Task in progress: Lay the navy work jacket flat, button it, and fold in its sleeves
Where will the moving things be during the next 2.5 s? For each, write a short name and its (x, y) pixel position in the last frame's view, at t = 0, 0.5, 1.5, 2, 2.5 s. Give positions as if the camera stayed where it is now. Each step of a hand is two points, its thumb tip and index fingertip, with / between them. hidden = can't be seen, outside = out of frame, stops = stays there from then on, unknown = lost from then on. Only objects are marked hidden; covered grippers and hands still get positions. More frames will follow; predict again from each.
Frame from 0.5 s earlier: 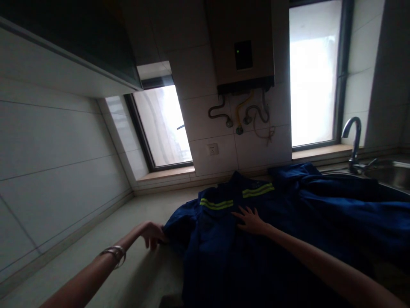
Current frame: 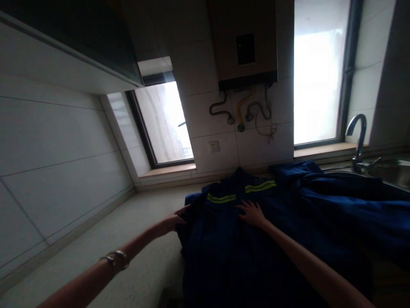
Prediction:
navy work jacket with yellow reflective stripes: (250, 241) (250, 239) (248, 232) (248, 237) (250, 239)
right hand: (238, 215)/(238, 206) (240, 210)/(240, 201) (245, 205)/(243, 197) (269, 252)/(268, 253) (252, 233)/(254, 232)

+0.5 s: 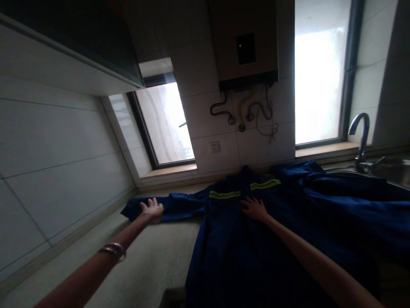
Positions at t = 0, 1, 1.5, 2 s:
right hand: (241, 210)/(242, 201) (246, 206)/(244, 198) (271, 253)/(269, 254) (254, 234)/(255, 232)

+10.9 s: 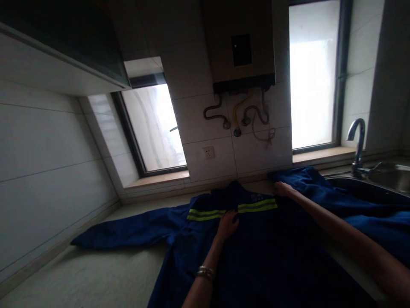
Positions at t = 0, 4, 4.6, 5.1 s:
navy work jacket with yellow reflective stripes: (243, 252) (235, 244) (234, 247) (234, 248)
left hand: (238, 221)/(238, 213) (227, 218)/(226, 211) unknown
right hand: (274, 190)/(276, 191) (245, 178)/(245, 175) (223, 184)/(224, 184) (222, 198)/(224, 189)

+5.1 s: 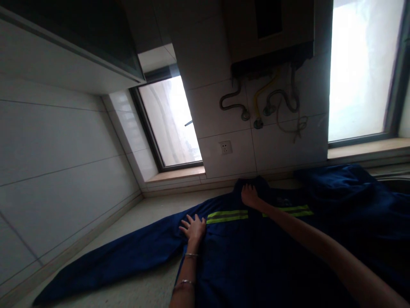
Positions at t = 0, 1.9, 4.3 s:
right hand: (241, 198)/(244, 187) (272, 188)/(271, 190) (241, 172)/(241, 170)

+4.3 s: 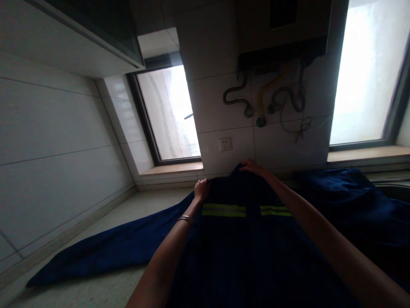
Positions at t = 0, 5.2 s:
navy work jacket with yellow reflective stripes: (251, 248) (264, 269)
left hand: (212, 183)/(209, 182) (263, 223)/(260, 211)

